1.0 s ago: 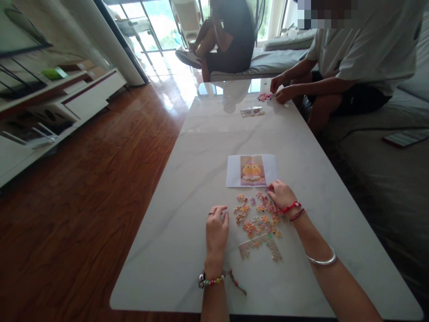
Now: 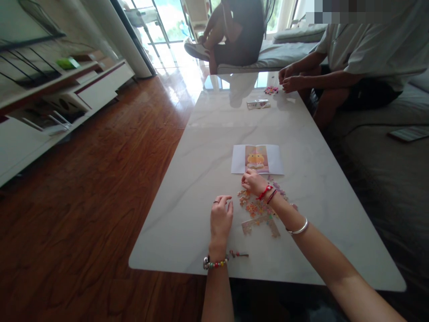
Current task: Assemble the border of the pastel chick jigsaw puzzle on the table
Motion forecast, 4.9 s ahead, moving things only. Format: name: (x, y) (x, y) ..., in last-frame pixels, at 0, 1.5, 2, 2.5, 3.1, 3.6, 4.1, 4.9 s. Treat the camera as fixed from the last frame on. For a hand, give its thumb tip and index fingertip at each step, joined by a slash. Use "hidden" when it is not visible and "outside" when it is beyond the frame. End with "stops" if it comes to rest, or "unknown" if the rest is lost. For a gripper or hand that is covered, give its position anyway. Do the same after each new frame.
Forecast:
small orange jigsaw piece: (244, 183) (261, 268) (285, 250) (263, 255) (253, 253) (264, 248) (304, 228) (298, 224)
left hand: (232, 203)/(233, 199) (250, 242)/(249, 239) (248, 230)/(248, 224) (237, 223)/(240, 218) (231, 224)/(235, 216) (233, 224)/(237, 215) (237, 222)/(241, 215) (229, 213)/(233, 207)
right hand: (243, 184)/(242, 183) (254, 243)/(251, 237) (275, 234)/(269, 227) (255, 240)/(250, 235) (254, 238)/(248, 231) (259, 233)/(257, 225) (294, 213)/(293, 208) (269, 187)/(267, 184)

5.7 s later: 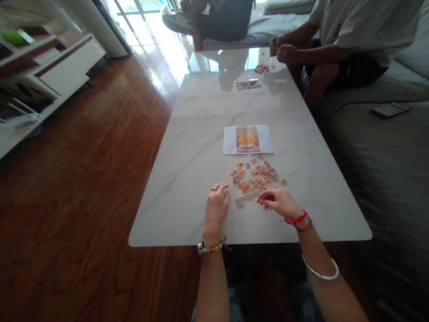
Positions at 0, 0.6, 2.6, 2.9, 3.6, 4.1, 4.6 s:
small pink jigsaw piece: (259, 200) (270, 206) hidden hidden hidden hidden hidden
small pastel jigsaw piece: hidden hidden hidden hidden (244, 162) (246, 165) (267, 208)
left hand: (228, 193)/(231, 187) (241, 200)/(245, 194) (229, 193)/(234, 188) (228, 194)/(233, 189) (227, 194)/(232, 189) (228, 194)/(233, 189) (242, 199)/(246, 194)
right hand: (264, 203)/(259, 203) (273, 206)/(272, 208) unknown

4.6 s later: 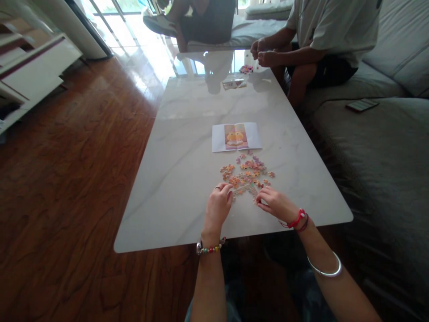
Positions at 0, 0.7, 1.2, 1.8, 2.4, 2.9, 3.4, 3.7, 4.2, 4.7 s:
small pastel jigsaw piece: (257, 200) (244, 169) hidden hidden hidden hidden hidden hidden hidden hidden
pink jigsaw edge piece: hidden hidden hidden (246, 154) (259, 199) (259, 201) (260, 198) (259, 199) (253, 197) (237, 203)
left hand: (231, 193)/(236, 188) (228, 189)/(233, 185) (220, 189)/(225, 184) (218, 190)/(223, 185) (237, 197)/(241, 193) (248, 202)/(253, 195) (253, 203)/(255, 199) (258, 202)/(259, 198) (253, 202)/(253, 201) (220, 200)/(220, 197)
right hand: (258, 203)/(258, 205) (244, 172)/(245, 173) (248, 160)/(246, 159) (246, 157)/(245, 155) (261, 200)/(260, 201) (262, 201)/(260, 203) (262, 201)/(259, 197) (261, 201)/(258, 200) (256, 202)/(254, 198) (241, 208)/(236, 198)

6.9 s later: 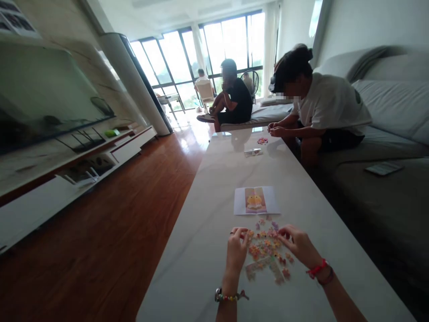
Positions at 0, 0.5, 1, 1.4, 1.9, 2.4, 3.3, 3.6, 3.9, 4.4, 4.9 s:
small peach jigsaw piece: hidden hidden hidden hidden hidden (271, 231) (285, 249) (282, 259) (277, 267) (278, 273) (274, 273)
left hand: (248, 236)/(250, 234) (248, 225)/(249, 222) (262, 261)/(263, 257) (261, 270)/(263, 266) (258, 252)/(260, 250) (256, 247)/(258, 246) (266, 255)/(267, 252) (281, 266)/(281, 259) (277, 268)/(275, 268) (280, 275)/(277, 276) (275, 277)/(276, 273)
right hand: (281, 239)/(279, 240) (277, 218)/(275, 221) (291, 250)/(290, 253) (291, 247)/(289, 248) (276, 223)/(274, 221) (272, 234)/(271, 234) (286, 252)/(283, 248) (288, 266)/(282, 261) (293, 264)/(289, 257) (282, 277)/(277, 270) (297, 260)/(293, 256)

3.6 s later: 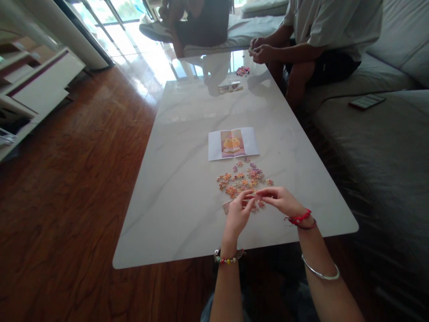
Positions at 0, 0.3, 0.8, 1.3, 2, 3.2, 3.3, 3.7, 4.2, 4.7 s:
small peach jigsaw piece: (255, 194) (250, 201) (251, 205) (247, 206) (250, 206) (219, 193) stops
left hand: (255, 200)/(254, 194) (250, 202)/(249, 202) (252, 207)/(250, 208) (248, 209)/(249, 206) (251, 208)/(250, 209) (220, 194)/(219, 196) (219, 194)/(219, 196) (218, 194)/(218, 196) (220, 194)/(220, 196) (220, 191)/(220, 193)
right hand: (261, 199)/(256, 196) (266, 196)/(262, 191) (254, 209)/(250, 204) (269, 193)/(266, 190) (273, 193)/(270, 192) (253, 177)/(252, 175) stops

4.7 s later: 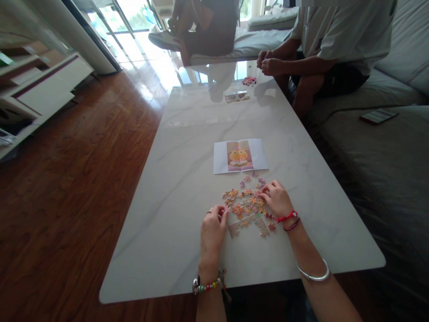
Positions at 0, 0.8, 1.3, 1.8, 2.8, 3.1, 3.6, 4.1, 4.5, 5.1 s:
pink jigsaw border piece: (259, 192) (265, 194) (266, 216) (264, 229) (269, 232) stops
left hand: (228, 211)/(227, 212) (228, 214)/(226, 214) (251, 231)/(250, 229) (261, 238)/(264, 234) (259, 238)/(262, 228) (260, 239)/(262, 229) (262, 237)/(264, 233) (264, 235)/(264, 233) (264, 235)/(264, 231) (237, 226)/(238, 225)
right hand: (261, 194)/(262, 193) (266, 196)/(267, 195) (270, 227)/(266, 221) (269, 239)/(266, 233) (271, 239)/(270, 234) (270, 239)/(270, 235) (269, 239)/(270, 237) (270, 238)/(274, 238) (269, 235)/(275, 239) (283, 218)/(280, 210)

